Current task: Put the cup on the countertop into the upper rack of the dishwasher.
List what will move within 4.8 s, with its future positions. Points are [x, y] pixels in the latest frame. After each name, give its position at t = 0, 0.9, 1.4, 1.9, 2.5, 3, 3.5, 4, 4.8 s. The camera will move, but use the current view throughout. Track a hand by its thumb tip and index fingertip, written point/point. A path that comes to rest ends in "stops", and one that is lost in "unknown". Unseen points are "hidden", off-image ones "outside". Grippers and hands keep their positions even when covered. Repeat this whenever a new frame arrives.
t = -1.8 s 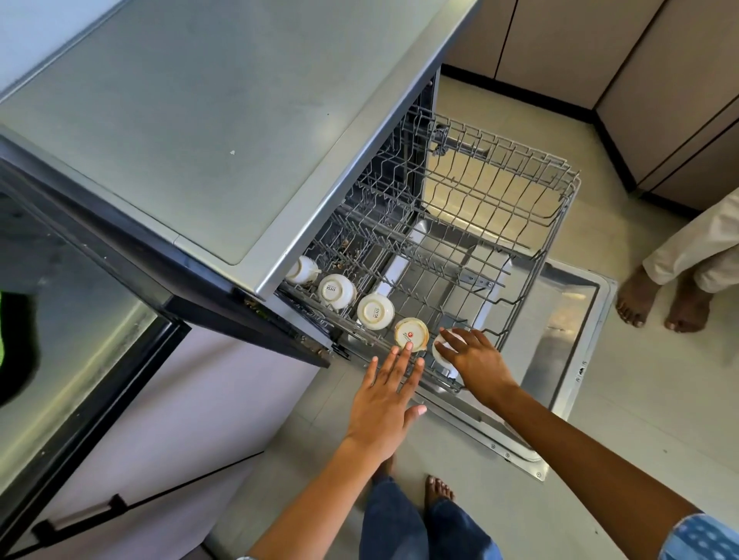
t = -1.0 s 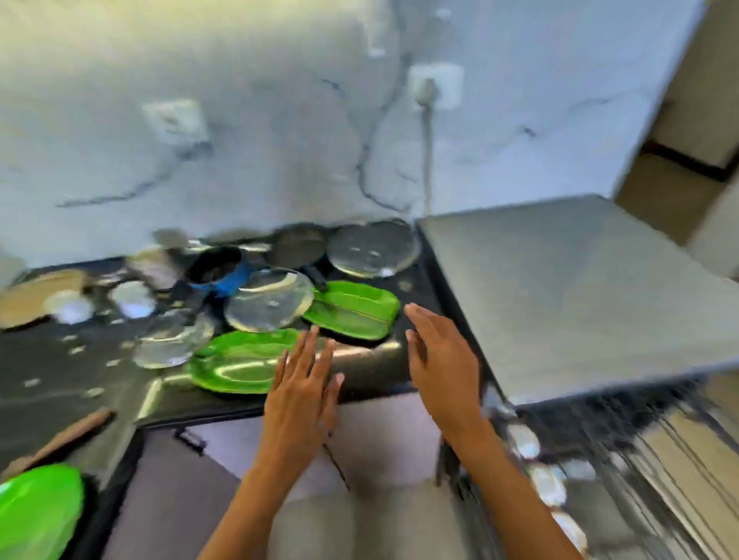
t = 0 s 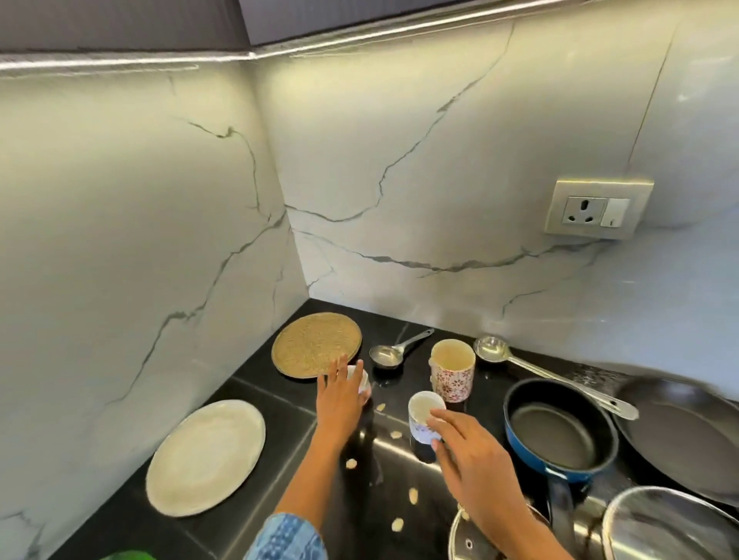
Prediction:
small white cup: [359, 383] [555, 547] hidden hidden hidden hidden outside outside outside
left hand: [363, 383]/[356, 353] outside/[570, 522] unknown
right hand: [433, 459]/[427, 428] outside unknown

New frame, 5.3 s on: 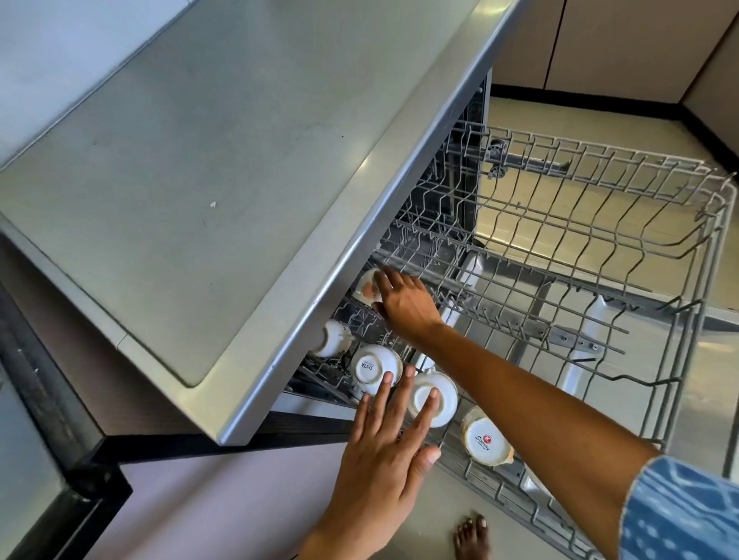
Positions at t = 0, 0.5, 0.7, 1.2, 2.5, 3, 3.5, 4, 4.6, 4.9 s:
small white cup: [368, 288] [369, 298] [372, 295] [370, 290] [378, 302] stops
left hand: [433, 437]/[434, 388] [433, 437]/[434, 388] [434, 437]/[435, 389] [433, 438]/[434, 389] [432, 455]/[420, 408] unknown
right hand: [376, 301]/[377, 266] [369, 300]/[375, 269] [396, 295]/[369, 256] [378, 292]/[357, 259] [468, 369]/[446, 337] unknown

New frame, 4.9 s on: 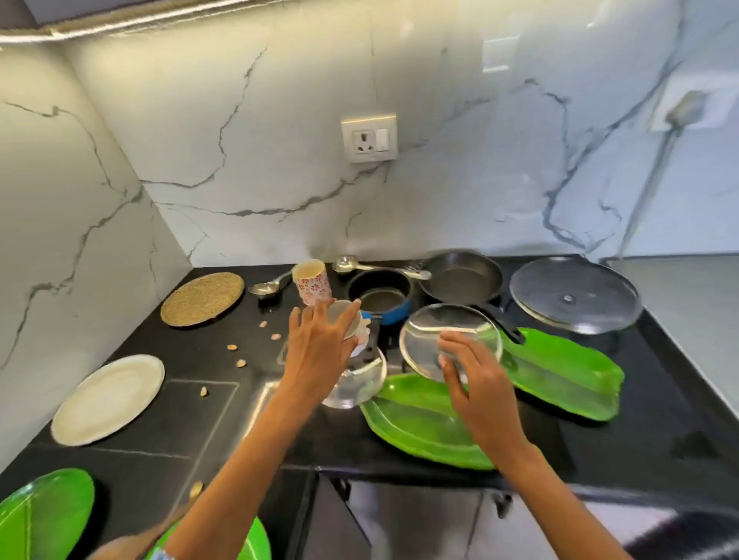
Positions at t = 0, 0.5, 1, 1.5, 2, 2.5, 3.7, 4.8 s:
small white cup with patterned rim: [350, 327] outside outside outside outside outside outside hidden
left hand: [352, 346]/[352, 308] outside outside outside outside outside outside [528, 520]/[483, 467]
right hand: [443, 355]/[437, 343] outside outside outside outside outside outside [632, 474]/[615, 439]

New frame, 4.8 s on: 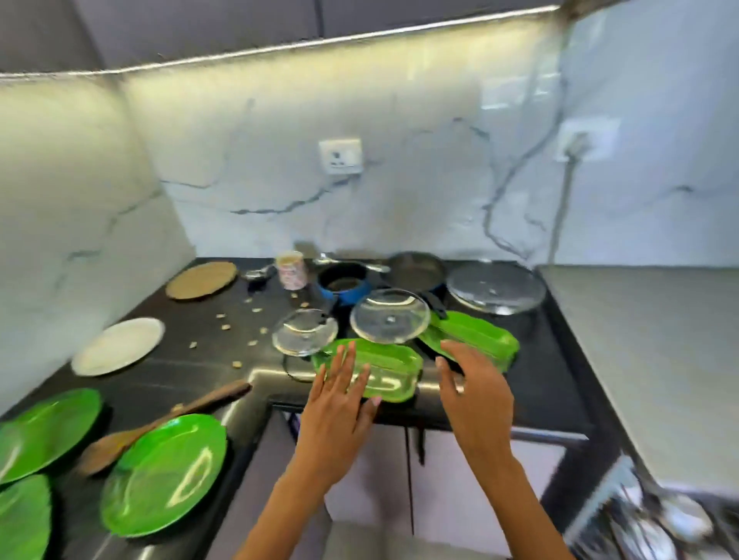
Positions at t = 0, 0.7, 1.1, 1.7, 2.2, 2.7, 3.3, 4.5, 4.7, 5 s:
mug with red flowers: [291, 270] [291, 270] [296, 269] [294, 255] [448, 355] outside outside outside outside outside
left hand: [378, 387]/[370, 371] [284, 246]/[280, 239] [303, 262]/[300, 246] [301, 256]/[305, 234] [466, 363]/[471, 323] outside outside outside stops
right hand: [444, 362]/[442, 345] [315, 265]/[316, 255] [321, 270]/[320, 261] [344, 279]/[344, 270] [443, 404]/[473, 366] outside outside outside outside outside

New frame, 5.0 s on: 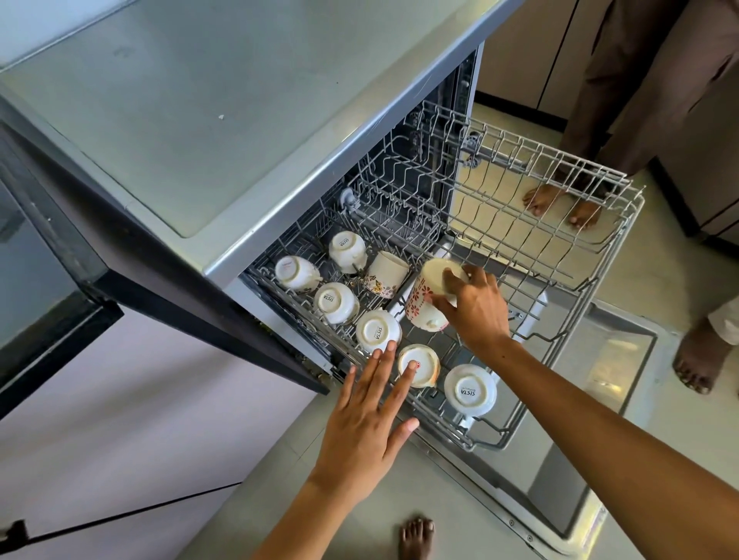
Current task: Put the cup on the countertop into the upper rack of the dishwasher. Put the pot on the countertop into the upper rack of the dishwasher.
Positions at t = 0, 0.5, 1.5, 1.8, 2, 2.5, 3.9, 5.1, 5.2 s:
blue saucepan: outside outside outside outside outside outside hidden [439, 171] [426, 165]
left hand: [415, 413]/[407, 360] [417, 414]/[406, 358] outside unknown
right hand: [431, 299]/[450, 277] [437, 292]/[449, 272] [151, 449]/[180, 383] unknown

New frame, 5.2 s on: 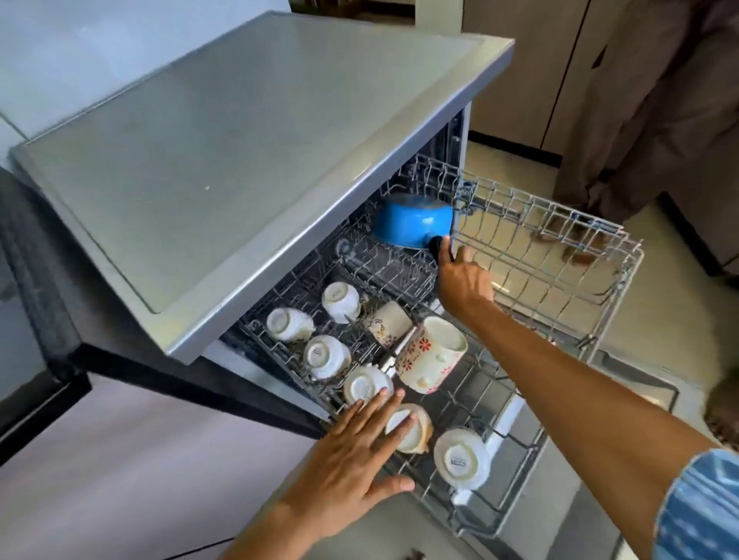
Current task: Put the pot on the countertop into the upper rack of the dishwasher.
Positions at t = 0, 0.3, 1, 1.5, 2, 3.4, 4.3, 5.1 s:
blue saucepan: [413, 222] [409, 225] [398, 226] [395, 233] stops
left hand: [412, 475]/[411, 410] [413, 472]/[411, 413] [414, 474]/[412, 414] [415, 472]/[412, 411] [330, 513]/[336, 462] outside outside outside
right hand: [450, 274]/[447, 231] [438, 285]/[437, 240] [426, 292]/[423, 249] [421, 292]/[425, 287] [373, 405]/[367, 400] outside outside outside

